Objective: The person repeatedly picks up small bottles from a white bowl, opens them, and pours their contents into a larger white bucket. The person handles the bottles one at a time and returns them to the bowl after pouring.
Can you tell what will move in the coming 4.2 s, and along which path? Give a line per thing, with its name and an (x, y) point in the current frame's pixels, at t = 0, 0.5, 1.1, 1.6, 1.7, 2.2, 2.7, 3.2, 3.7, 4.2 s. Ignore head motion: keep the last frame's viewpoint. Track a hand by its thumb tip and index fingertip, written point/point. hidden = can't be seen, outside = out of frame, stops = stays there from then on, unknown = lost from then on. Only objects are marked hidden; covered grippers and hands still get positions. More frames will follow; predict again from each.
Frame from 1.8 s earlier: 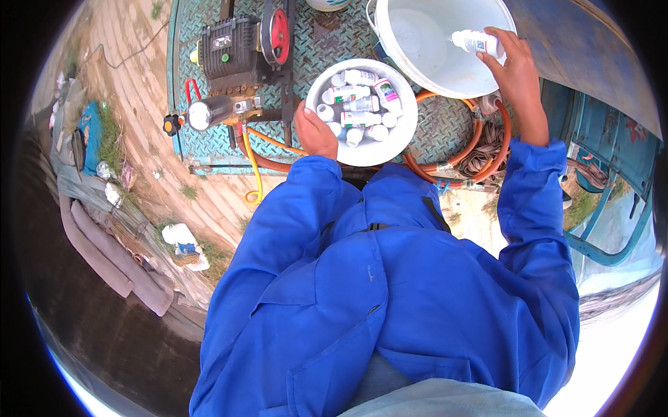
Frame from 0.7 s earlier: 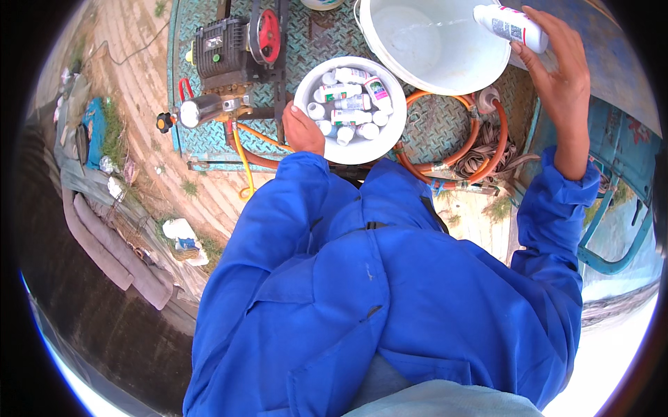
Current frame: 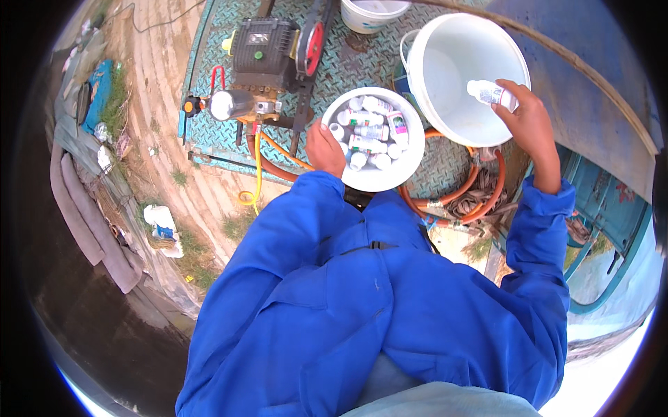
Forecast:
small white labelled bottle: hidden hidden hidden hidden hidden hidden hidden (376, 111) (380, 127) (456, 98)
right hand: (497, 103)/(499, 80) outside (374, 122)/(378, 103) (375, 118)/(380, 115) (380, 115)/(386, 110) (381, 113)/(376, 105) (374, 112)/(373, 109) (372, 121)/(375, 103) (370, 138)/(373, 112) (438, 113)/(450, 84)

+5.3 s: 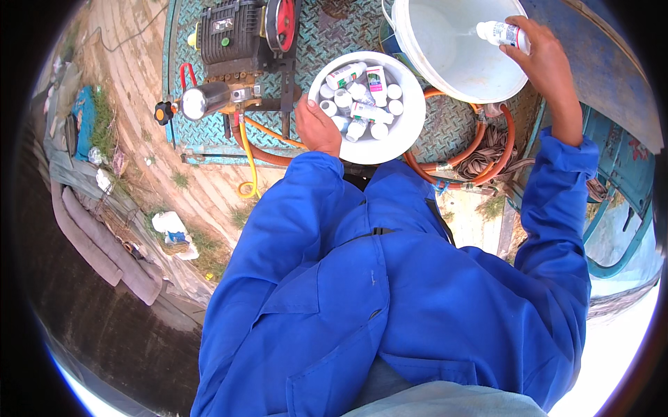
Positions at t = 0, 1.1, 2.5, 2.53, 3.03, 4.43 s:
small white labelled bottle: (503, 35) (475, 72) hidden hidden hidden hidden
right hand: (508, 45)/(510, 20) (482, 78)/(485, 65) (367, 97)/(360, 82) (366, 100)/(359, 84) (365, 89)/(362, 71) (372, 80)/(363, 72)

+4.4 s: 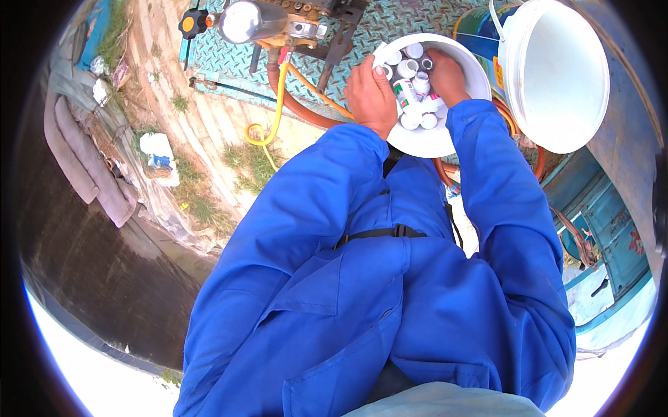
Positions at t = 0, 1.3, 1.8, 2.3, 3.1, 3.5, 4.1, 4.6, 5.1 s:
small white labelled bottle: hidden (555, 106) (555, 109) (572, 107) (586, 103) (593, 103) (547, 113) (569, 76) hidden
right hand: (430, 65)/(424, 53) (553, 97)/(556, 82) (546, 99)/(546, 92) (569, 116)/(576, 100) (588, 110)/(596, 91) (595, 109)/(604, 91) (557, 107)/(557, 95) (566, 86)/(569, 71) unknown

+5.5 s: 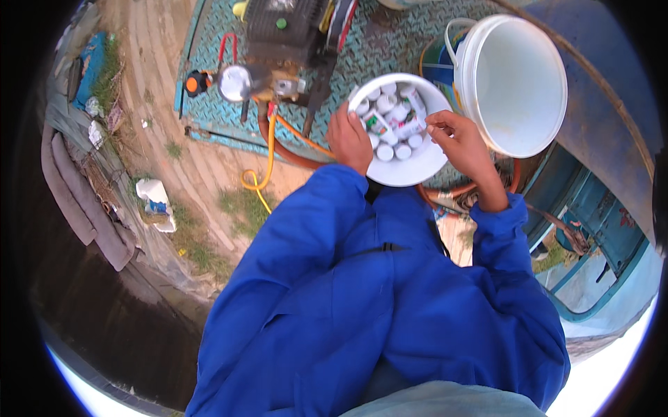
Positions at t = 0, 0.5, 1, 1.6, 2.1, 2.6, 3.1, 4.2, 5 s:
small white labelled bottle: hidden hidden hidden hidden hidden hidden (398, 119) (525, 97) (542, 98)
right hand: (432, 127)/(430, 119) (394, 125)/(390, 101) (395, 111)/(395, 95) (392, 120)/(397, 116) (383, 108)/(383, 105) (386, 109)/(386, 106) (395, 128)/(394, 102) (522, 106)/(530, 88) (545, 106)/(549, 83)

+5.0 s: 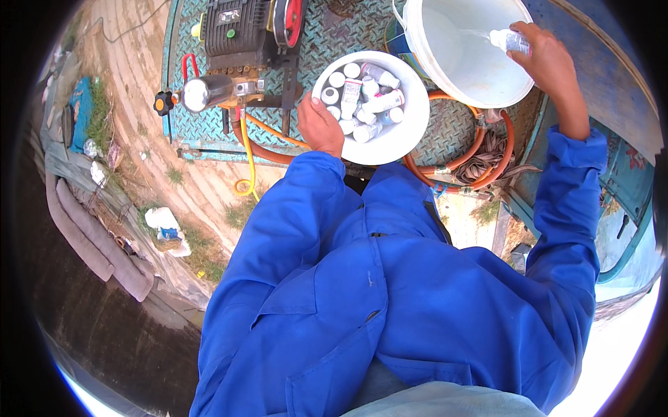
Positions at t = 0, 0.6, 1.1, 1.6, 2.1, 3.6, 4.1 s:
small white labelled bottle: (510, 42) (483, 42) (476, 52) outside hidden hidden hidden
right hand: (515, 50)/(513, 25) (500, 58)/(495, 42) (488, 73)/(483, 57) outside outside outside (431, 65)/(412, 49)

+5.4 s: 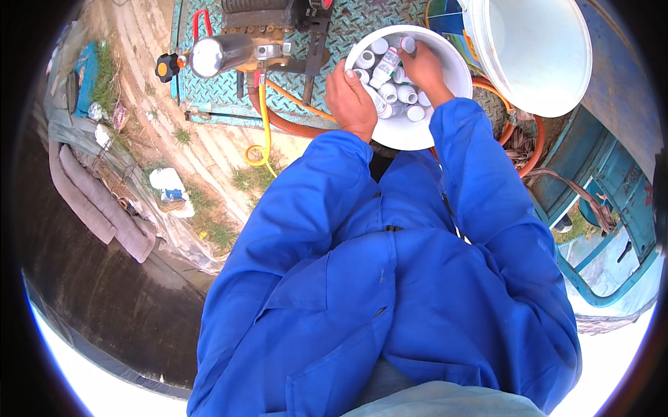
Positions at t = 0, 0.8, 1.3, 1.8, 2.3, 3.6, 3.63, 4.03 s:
small white labelled bottle: hidden hidden hidden hidden hidden (529, 62) (528, 64) (541, 52)
right hand: (400, 51)/(413, 47) (389, 69)/(395, 54) (366, 57)/(379, 48) (370, 51)/(384, 47) (370, 49)/(384, 49) (521, 50)/(519, 45) (516, 56)/(517, 49) (539, 61)/(544, 44)

